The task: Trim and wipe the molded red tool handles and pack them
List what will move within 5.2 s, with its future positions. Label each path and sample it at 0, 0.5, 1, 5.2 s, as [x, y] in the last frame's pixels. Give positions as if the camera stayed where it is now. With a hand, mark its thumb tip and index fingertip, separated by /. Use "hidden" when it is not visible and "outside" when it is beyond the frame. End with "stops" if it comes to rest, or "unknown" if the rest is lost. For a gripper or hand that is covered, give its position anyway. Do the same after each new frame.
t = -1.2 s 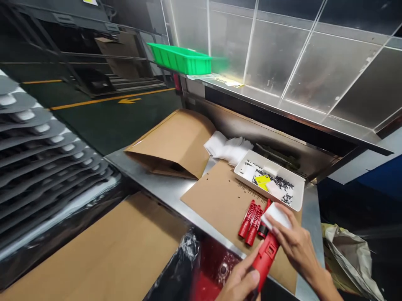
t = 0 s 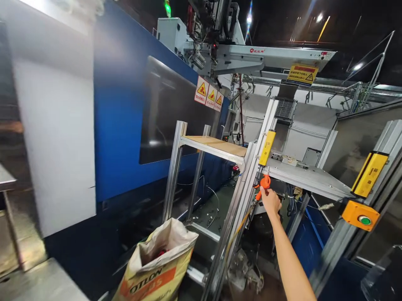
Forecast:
orange air blow gun: [264, 186] [313, 185] [283, 250] hidden
right hand: [263, 188]/[266, 192] [307, 191]/[297, 184] [292, 264]/[283, 264] unknown

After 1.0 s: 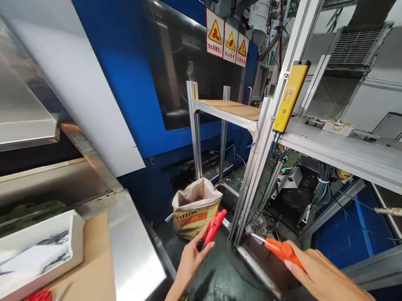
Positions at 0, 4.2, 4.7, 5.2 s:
red and black tool handle: [213, 229] hidden hidden outside
left hand: [215, 241]/[212, 228] outside outside outside

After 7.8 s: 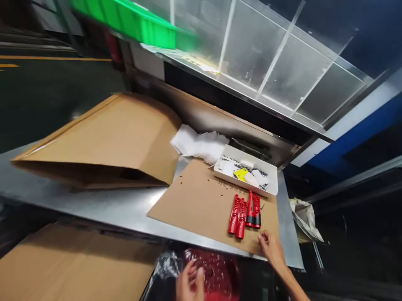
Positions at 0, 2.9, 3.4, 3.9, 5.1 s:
red and black tool handle: [257, 211] hidden hidden [295, 216] [272, 272]

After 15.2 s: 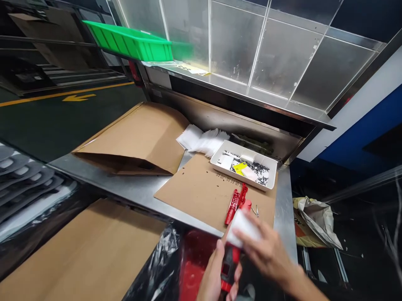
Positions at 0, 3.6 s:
red and black tool handle: [234, 247] [249, 272]
white wiping pad: [242, 228] [284, 247]
left hand: [223, 239]/[237, 235] [244, 297]/[242, 253]
right hand: [248, 241]/[233, 227] [274, 274]/[263, 255]

